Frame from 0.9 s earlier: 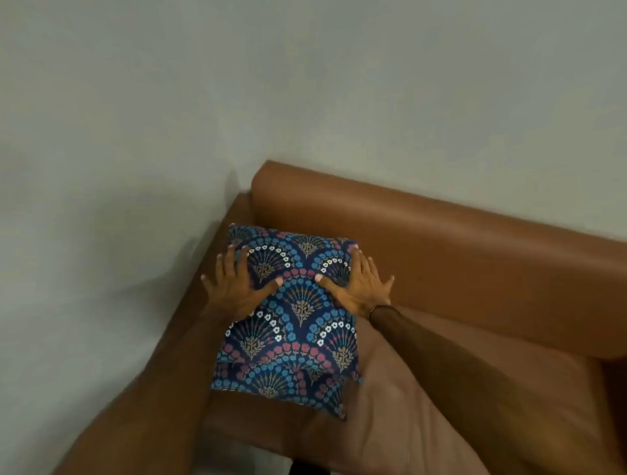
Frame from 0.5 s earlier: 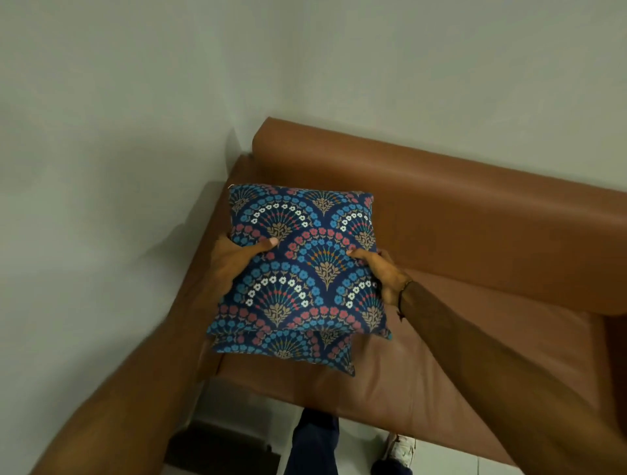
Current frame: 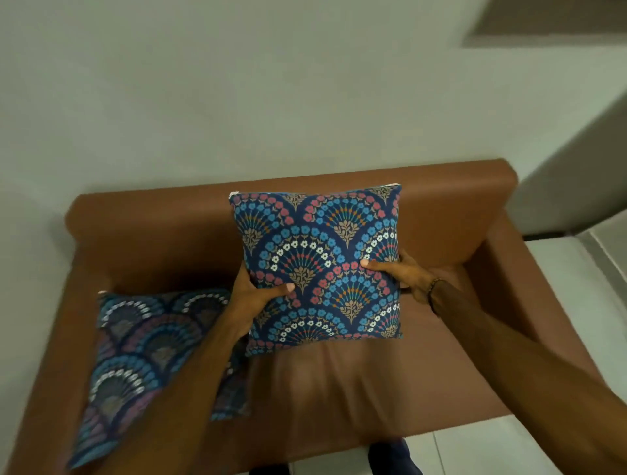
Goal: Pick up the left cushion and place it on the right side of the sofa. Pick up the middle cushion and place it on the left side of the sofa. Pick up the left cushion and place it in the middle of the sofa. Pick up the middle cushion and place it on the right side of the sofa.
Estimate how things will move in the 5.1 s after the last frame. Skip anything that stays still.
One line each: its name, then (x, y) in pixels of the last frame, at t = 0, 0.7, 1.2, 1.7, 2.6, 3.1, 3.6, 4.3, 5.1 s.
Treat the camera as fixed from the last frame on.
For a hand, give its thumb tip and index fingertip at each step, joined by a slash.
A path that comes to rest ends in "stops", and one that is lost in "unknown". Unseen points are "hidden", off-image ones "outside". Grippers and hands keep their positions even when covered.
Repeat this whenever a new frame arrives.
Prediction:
blue fan-patterned cushion: (321, 266) (447, 253) (457, 254) stops
blue fan-patterned cushion: (155, 360) (155, 360) (155, 360) (181, 357) (322, 268) (340, 270) (340, 270) (340, 270) (324, 271)
blue fan-patterned cushion: hidden hidden hidden hidden (165, 354) (165, 354) (166, 351) (147, 293) (197, 295)
left hand: (304, 290)/(273, 255) (435, 278)/(410, 257) unknown
right hand: (371, 264)/(385, 254) (481, 268)/(496, 251) unknown

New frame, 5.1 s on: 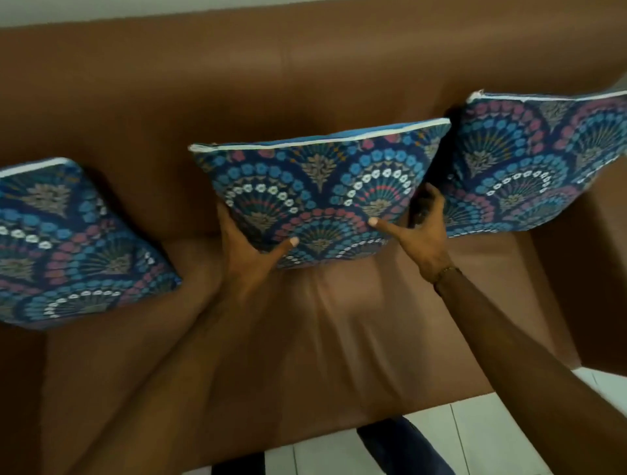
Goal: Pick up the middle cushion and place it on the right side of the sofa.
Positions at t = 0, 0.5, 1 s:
blue fan-patterned cushion: (319, 198) (296, 200) (307, 193)
left hand: (294, 238)/(225, 196) (282, 229)/(219, 201) (408, 228)/(391, 194)
right hand: (373, 220)/(419, 188) (341, 226)/(371, 188) (478, 209)/(509, 187)

